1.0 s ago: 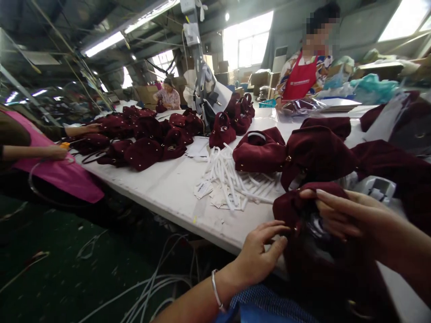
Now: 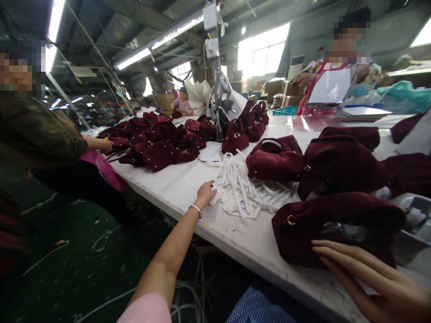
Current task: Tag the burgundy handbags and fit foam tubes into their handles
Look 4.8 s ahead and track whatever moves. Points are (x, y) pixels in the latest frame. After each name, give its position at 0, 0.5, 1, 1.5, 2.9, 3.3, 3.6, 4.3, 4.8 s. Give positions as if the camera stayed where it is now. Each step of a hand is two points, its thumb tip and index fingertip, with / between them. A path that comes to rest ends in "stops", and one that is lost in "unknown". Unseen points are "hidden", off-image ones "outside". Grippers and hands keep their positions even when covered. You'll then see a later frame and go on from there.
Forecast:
white hang tag with string: (216, 195) (220, 197) (270, 258) (317, 295) hidden hidden (341, 305) (302, 265) (304, 265)
left hand: (217, 188)/(215, 184) (220, 185)/(218, 188) (266, 240)/(265, 238) (300, 261)/(300, 252) (293, 225)/(292, 219) (294, 222)/(292, 219) (297, 237)/(294, 237) (305, 255)/(303, 255) (301, 248)/(300, 246)

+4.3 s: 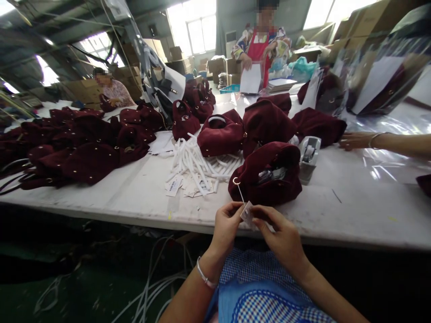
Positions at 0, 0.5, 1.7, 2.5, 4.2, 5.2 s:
burgundy handbag: (267, 176) (267, 176) (267, 176) (267, 176) (257, 189) (254, 189)
white hang tag with string: (247, 214) (249, 212) (248, 207) (249, 206) hidden (261, 179)
left hand: (248, 205)/(248, 205) (244, 201)/(244, 200) (250, 199)/(242, 192) (249, 208)/(246, 192) (247, 165)/(256, 174) unknown
right hand: (253, 217)/(251, 208) (255, 207)/(254, 205) (253, 204)/(253, 201) (256, 202)/(256, 201) (256, 179)/(249, 178) (263, 193)/(252, 183)

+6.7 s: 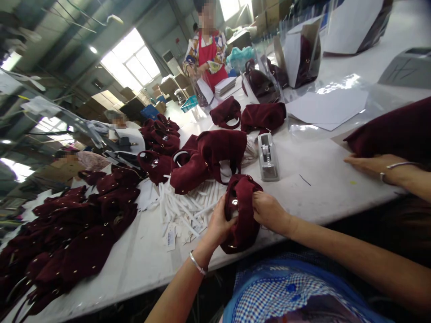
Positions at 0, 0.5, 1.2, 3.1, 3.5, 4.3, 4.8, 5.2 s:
burgundy handbag: (241, 214) (243, 213) (244, 207) (251, 220) (250, 221) (235, 211) (236, 217) (248, 214)
right hand: (247, 204)/(242, 206) (262, 212)/(250, 210) (256, 215)/(247, 207) (258, 217)/(246, 216) (253, 211)/(247, 211) (245, 207)/(239, 203) unknown

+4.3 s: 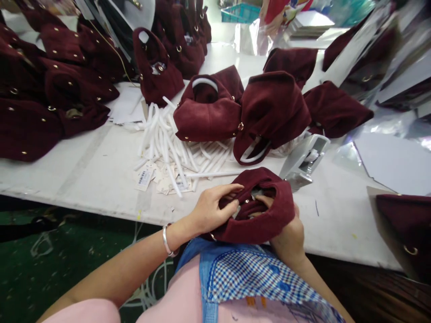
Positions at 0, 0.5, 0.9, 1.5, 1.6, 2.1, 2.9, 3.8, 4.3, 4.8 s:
burgundy handbag: (251, 207) (245, 211) (257, 214) (250, 221) (250, 221) (256, 227) hidden (266, 229) (262, 226) (257, 224)
white foam tube: (214, 175) (214, 175) (214, 175) (221, 163) (226, 194) (269, 317) (310, 272) (323, 289) (370, 240) (340, 234)
left hand: (236, 203)/(245, 189) (242, 182)/(245, 166) (253, 181)/(256, 167) (200, 179)/(204, 173) (195, 195)/(200, 189) (210, 241)/(205, 244) (244, 232)/(237, 212) (282, 220)/(271, 199) (265, 207)/(257, 190) (245, 237)/(254, 221)

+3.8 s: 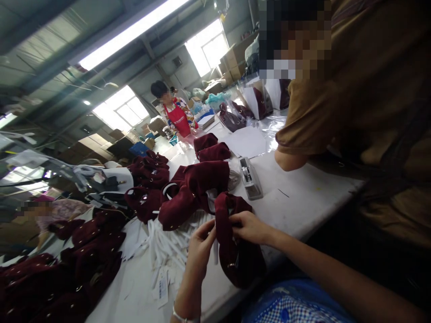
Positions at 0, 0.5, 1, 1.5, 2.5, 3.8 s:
white foam tube: (216, 240) (230, 206) (221, 212) (216, 214) hidden hidden
left hand: (220, 226)/(220, 219) (216, 227)/(215, 221) (229, 259)/(229, 241) (229, 261)/(227, 251) (223, 252)/(223, 244) unknown
right hand: (226, 229)/(221, 231) (230, 224)/(223, 224) (229, 227)/(224, 226) (227, 228)/(222, 230) (240, 221)/(232, 220) (237, 231)/(232, 227)

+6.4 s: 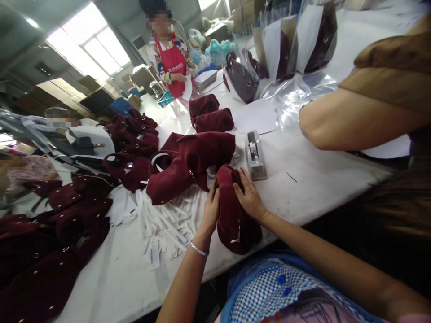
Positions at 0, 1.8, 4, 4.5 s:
burgundy handbag: (236, 211) (227, 86) (210, 123) (205, 122)
right hand: (235, 184)/(237, 168) (196, 41)/(205, 46) (212, 116)/(212, 116) (212, 117)/(212, 117)

